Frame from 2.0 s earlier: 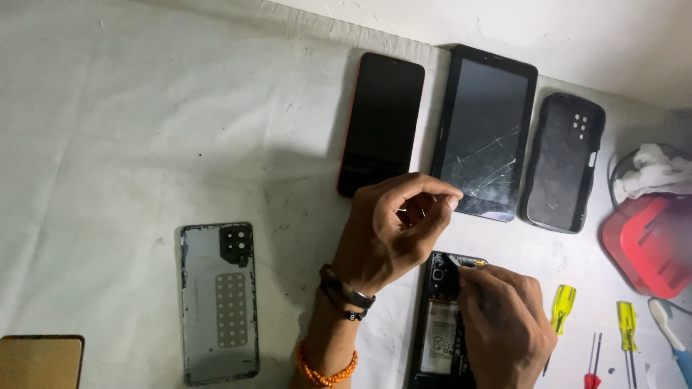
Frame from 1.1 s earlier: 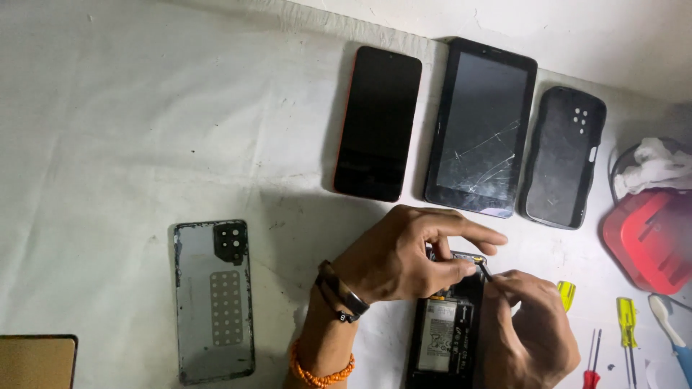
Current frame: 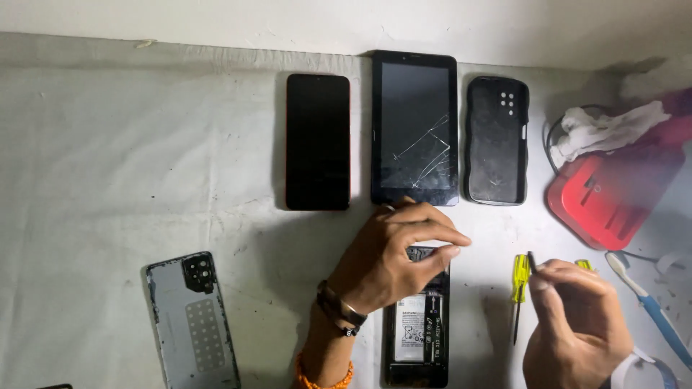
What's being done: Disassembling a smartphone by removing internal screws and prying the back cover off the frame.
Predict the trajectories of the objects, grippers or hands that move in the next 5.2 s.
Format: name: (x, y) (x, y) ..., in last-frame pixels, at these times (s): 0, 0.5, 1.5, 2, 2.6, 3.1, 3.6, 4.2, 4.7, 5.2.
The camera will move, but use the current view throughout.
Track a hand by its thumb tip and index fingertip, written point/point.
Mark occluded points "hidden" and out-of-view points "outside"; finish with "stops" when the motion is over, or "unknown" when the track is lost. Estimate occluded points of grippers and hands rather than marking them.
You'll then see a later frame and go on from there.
small dark bar magnet: (532, 265) (450, 258) (462, 255) (459, 260) (460, 259) (459, 254) (460, 255) (456, 261) stops
left hand: (458, 251)/(464, 247) (423, 227)/(436, 224) (431, 240)/(446, 233) (438, 249)/(451, 243) (437, 247)/(452, 244) (437, 255)/(449, 245) stops
right hand: (540, 276)/(549, 275) (461, 268)/(460, 271) (468, 274)/(471, 273) (458, 277)/(468, 273) (457, 274)/(467, 272) (458, 273)/(469, 269) (463, 270)/(473, 273) (463, 276)/(468, 281) (454, 274)/(462, 273) (455, 275)/(464, 276)

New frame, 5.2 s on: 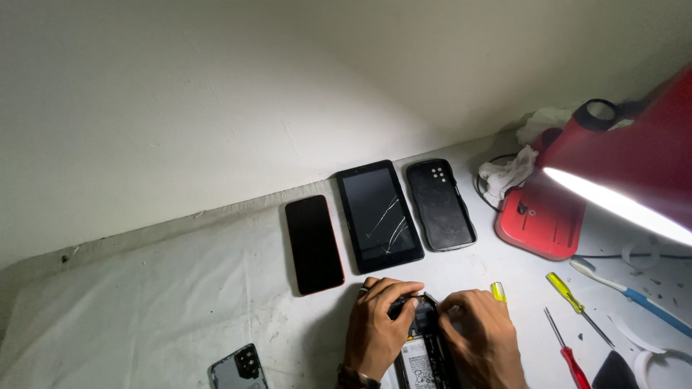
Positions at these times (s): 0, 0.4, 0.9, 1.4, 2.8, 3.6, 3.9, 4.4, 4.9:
right hand: (438, 313)/(443, 312) (439, 314)/(444, 311) (439, 314)/(443, 310) (442, 311)/(444, 311) (442, 314)/(443, 312) (441, 311)/(445, 299) (440, 312)/(443, 298) (442, 310)/(445, 303) (441, 311)/(445, 304)

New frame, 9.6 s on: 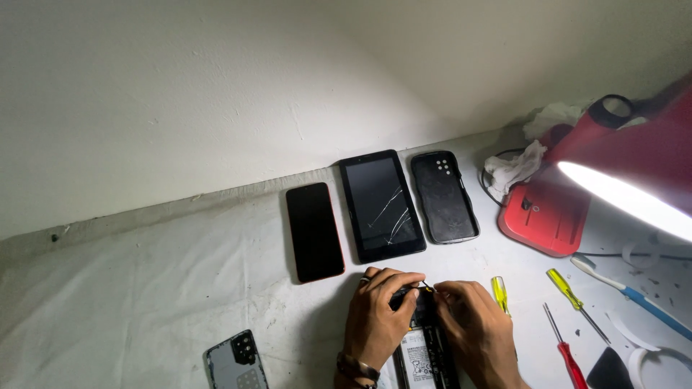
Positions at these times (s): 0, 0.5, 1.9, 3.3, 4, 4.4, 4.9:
opened black smartphone: (421, 346) (420, 346) (420, 346) (425, 363) (428, 364) (431, 359) (423, 361)
small dark bar magnet: (429, 287) (429, 288) (429, 287) outside outside stops
yellow-handled screwdriver: (505, 310) (505, 310) (505, 310) (505, 310) (505, 310) (507, 305) (491, 276)
left hand: (415, 290)/(423, 280) (416, 290)/(423, 281) (414, 289)/(423, 279) (398, 296)/(416, 291) (426, 283)/(419, 288) (409, 306)/(415, 296) (430, 306)/(428, 290)
right hand: (438, 302)/(439, 292) (436, 302)/(438, 291) (440, 301)/(441, 296) outside outside (507, 314)/(514, 294) (487, 279)/(484, 262)

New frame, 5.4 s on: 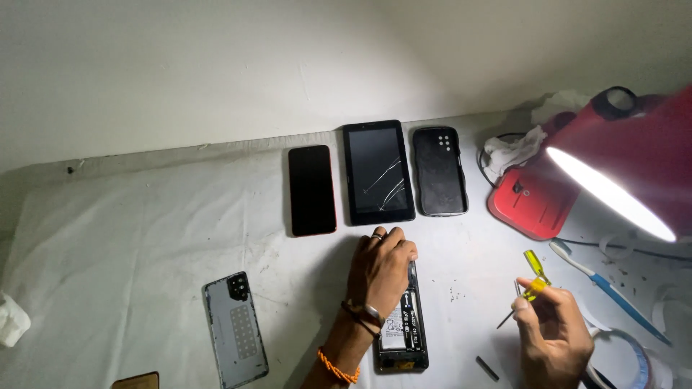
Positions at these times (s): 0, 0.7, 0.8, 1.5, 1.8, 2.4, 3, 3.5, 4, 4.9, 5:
opened black smartphone: (398, 313) (397, 316) (397, 316) (395, 312) (394, 316) (403, 325) (420, 331) (464, 334) (414, 345) (402, 329) (400, 329)
yellow-handled screwdriver: (523, 300) (530, 320) (517, 328) (488, 320) (494, 328) stops
black plastic scraper: (598, 377) (598, 377) (598, 377) (598, 377) (598, 377) (598, 377) (598, 377) (598, 377) (598, 377) (586, 369) (582, 369)
left hand: (396, 254)/(411, 260) (396, 302)/(394, 294) (388, 331)/(386, 308) (432, 359)/(373, 303) (423, 361)/(370, 304) (399, 364)/(405, 360) (387, 316)/(405, 278) (355, 306)/(389, 261) (452, 355)/(392, 295) (406, 330)/(375, 282) (403, 330)/(379, 281)
right hand: (521, 300)/(522, 283) (528, 320)/(529, 317) (515, 326)/(514, 322) (491, 324)/(497, 304) (493, 347)/(493, 336) (420, 342)/(419, 310) (436, 350)/(434, 364) (479, 357)/(459, 336) (434, 382)/(430, 371) outside/(600, 366) outside/(594, 370)

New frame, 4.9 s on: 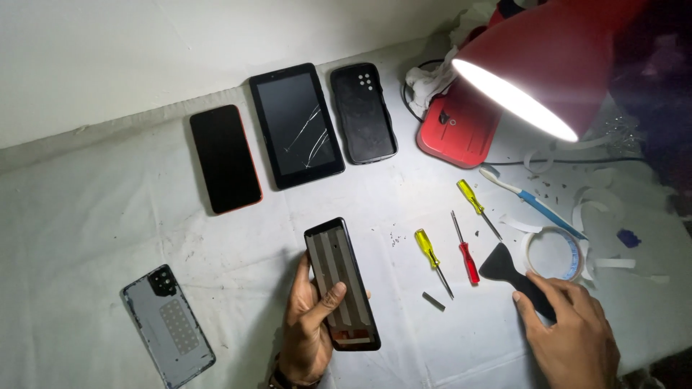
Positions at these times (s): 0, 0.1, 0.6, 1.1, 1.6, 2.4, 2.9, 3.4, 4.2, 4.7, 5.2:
opened black smartphone: (342, 284) (339, 285) (332, 291) (329, 293) (307, 305) (335, 308) (354, 326) (366, 331) (372, 336) (379, 333) (390, 346)
black plastic scraper: (518, 280) (516, 280) (540, 301) (413, 311) (391, 329) (423, 312) (436, 326) (410, 339) (410, 344) (404, 337) (402, 327)
left hand: (342, 285)/(311, 243) (340, 286)/(314, 241) (335, 287)/(324, 247) (335, 286)/(330, 259) (298, 298)/(315, 255) (381, 346)/(360, 267) (382, 346)/(364, 279) (403, 366)/(373, 278) (409, 363)/(379, 286) (398, 339)/(385, 287) (417, 365)/(395, 301)
right hand: (519, 304)/(529, 274) (515, 302)/(526, 279) (530, 315)/(555, 324) (407, 322)/(403, 320) (377, 338)/(378, 318) (388, 328)/(404, 281) (417, 329)/(411, 358) (393, 343)/(402, 369) (393, 348)/(413, 369) (395, 343)/(404, 360) (392, 338)/(400, 351)

